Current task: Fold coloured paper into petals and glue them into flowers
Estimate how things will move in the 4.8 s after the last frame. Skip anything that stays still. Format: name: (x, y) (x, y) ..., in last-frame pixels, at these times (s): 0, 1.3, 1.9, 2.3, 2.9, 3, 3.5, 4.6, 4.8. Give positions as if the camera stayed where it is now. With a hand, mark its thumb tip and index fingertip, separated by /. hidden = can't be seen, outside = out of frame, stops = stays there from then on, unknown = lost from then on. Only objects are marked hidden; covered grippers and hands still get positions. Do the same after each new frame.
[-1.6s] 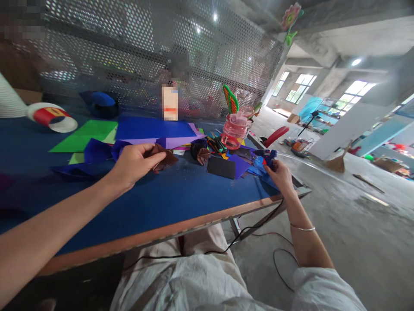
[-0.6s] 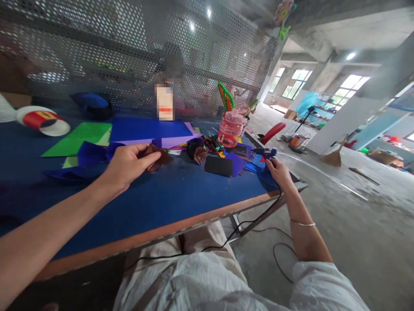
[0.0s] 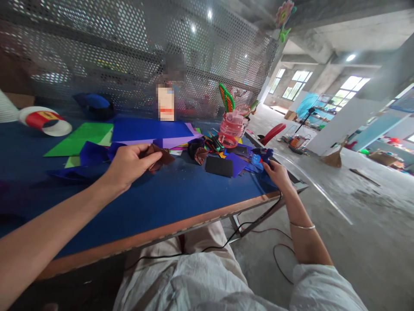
brown folded paper flower: (162, 158) (162, 159) (162, 160) (164, 161) (166, 163) (166, 163) (168, 165) (168, 164) (168, 161)
left hand: (164, 156)/(160, 156) (164, 156)/(161, 159) (164, 156)/(159, 160) (166, 156)/(162, 161) (164, 156)/(163, 162) (163, 156)/(164, 161) (164, 160)/(167, 164) (162, 160)/(163, 163) (159, 156)/(159, 158)
right hand: (260, 161)/(264, 170) (270, 171)/(276, 168) (167, 157)/(167, 154) (170, 157)/(166, 156) (168, 154)/(174, 162) (168, 155)/(174, 161) (170, 160)/(171, 165) (171, 157)/(172, 165) (173, 152)/(173, 164)

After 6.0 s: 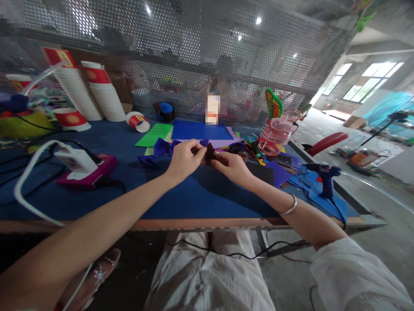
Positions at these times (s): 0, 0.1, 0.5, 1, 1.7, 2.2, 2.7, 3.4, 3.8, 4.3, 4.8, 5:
brown folded paper flower: (210, 155) (210, 155) (212, 165) (212, 166) (209, 159) (209, 159) (209, 160) (205, 158) (204, 158) (204, 158) (203, 156) (199, 152)
dark blue hot glue gun: (325, 174) (325, 174) (325, 174) (325, 174) (325, 174) (324, 172) (290, 149) (228, 159) stops
left hand: (204, 150)/(202, 154) (205, 152)/(204, 154) (219, 156)/(217, 158) (213, 162)/(214, 161) (208, 158)/(209, 155) (209, 155)/(211, 155) (209, 157)/(212, 157) (207, 157)/(208, 158) (205, 158)/(207, 159) (203, 158)/(205, 160) (204, 156)/(201, 157) (201, 151)/(201, 151)
right hand: (211, 160)/(212, 165) (213, 162)/(214, 165) (220, 161)/(215, 160) (217, 159)/(216, 162) (299, 184)/(295, 183) (311, 175)/(321, 186) (274, 154)/(275, 159) (224, 164)/(229, 165) (225, 165)/(231, 166) (226, 166)/(233, 169) (227, 167)/(234, 171) (225, 167)/(230, 170)

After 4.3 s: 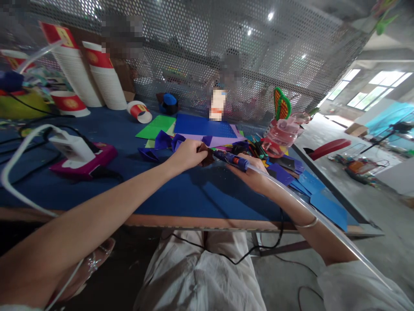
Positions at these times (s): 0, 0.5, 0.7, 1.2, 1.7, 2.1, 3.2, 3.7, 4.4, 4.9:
brown folded paper flower: (206, 155) (205, 153) (202, 148) (201, 147) (203, 150) (206, 152) (214, 153) (214, 155) stops
left hand: (206, 155)/(208, 158) (207, 153)/(203, 154) (204, 148)/(204, 147) (203, 147)/(205, 146) (207, 148)/(209, 147) (209, 150)/(212, 150) (211, 148)/(217, 148) (210, 153)/(215, 150) (210, 155)/(213, 155) (208, 153)/(211, 152)
right hand: (228, 165)/(236, 169) (229, 166)/(236, 171) (228, 166)/(232, 169) (229, 171)/(234, 172) (246, 179)/(251, 178) (216, 151)/(214, 144) (217, 145)/(217, 147) (220, 151)/(216, 156) (220, 152)/(214, 153) (219, 151)/(212, 153)

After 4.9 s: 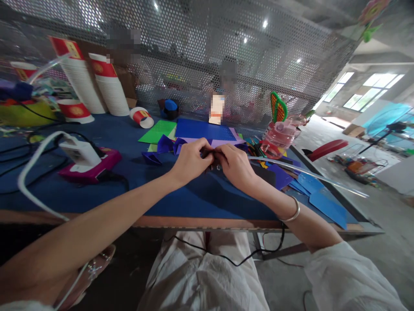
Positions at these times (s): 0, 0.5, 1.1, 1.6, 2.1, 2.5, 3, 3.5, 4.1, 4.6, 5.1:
brown folded paper flower: (213, 157) (213, 154) (211, 158) (211, 159) (212, 161) (211, 161) (211, 154) (211, 152) (211, 147) stops
left hand: (209, 155)/(212, 155) (209, 153)/(213, 146) (199, 121)/(196, 140) (215, 140)/(206, 144) (212, 153)/(213, 153) (209, 156)/(213, 157) (205, 149)/(207, 147) (205, 150)/(207, 147) (205, 146)/(196, 145) stops
right hand: (219, 153)/(212, 155) (217, 157)/(214, 148) (219, 158)/(215, 150) (218, 158)/(212, 152) (220, 159)/(213, 154) (218, 160)/(212, 152) (218, 152)/(212, 145) (218, 153)/(212, 150) (210, 160)/(210, 156) stops

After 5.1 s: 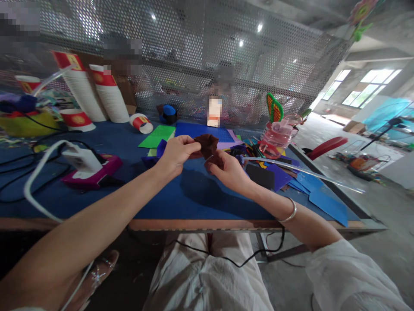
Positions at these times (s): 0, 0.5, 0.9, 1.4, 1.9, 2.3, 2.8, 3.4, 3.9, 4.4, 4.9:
brown folded paper flower: (208, 147) (207, 146) (208, 146) (209, 148) (210, 149) (210, 147) (212, 149) (216, 144) (213, 146) (214, 152) (217, 156)
left hand: (201, 148)/(193, 147) (201, 147)/(193, 146) (201, 148)/(193, 147) (202, 148)/(193, 147) (203, 150)/(196, 150) (206, 150)/(196, 152) (208, 151)/(201, 151) (212, 151)/(209, 152) (210, 152)/(208, 154) (209, 157)/(207, 158) (207, 159)/(207, 162)
right hand: (209, 165)/(206, 159) (209, 165)/(205, 159) (208, 165)/(205, 160) (205, 164)/(208, 162) (204, 164)/(207, 163) (206, 160)/(206, 158) (205, 159)/(208, 159) (214, 150)/(213, 150) (213, 152)/(212, 155) (213, 155)/(209, 153) (215, 160)/(210, 158)

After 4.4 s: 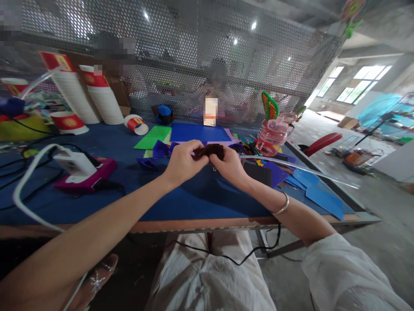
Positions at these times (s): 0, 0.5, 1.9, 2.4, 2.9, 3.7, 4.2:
brown folded paper flower: (210, 152) (213, 155) (209, 148) (212, 147) (200, 149) (197, 152) (196, 154)
dark blue hot glue gun: (234, 151) (234, 151) (234, 151) (234, 151) (234, 151) (232, 163) (231, 156)
left hand: (205, 157)/(204, 158) (203, 159)/(204, 162) (203, 153)/(195, 156) (210, 147)/(207, 137) (200, 141)/(204, 140) (197, 142)/(205, 146) (198, 152)/(201, 148)
right hand: (209, 155)/(206, 153) (212, 160)/(207, 158) (217, 148)/(217, 152) (217, 148)/(214, 146) (220, 144)/(214, 144) (234, 172)/(236, 166) (227, 163)/(228, 166)

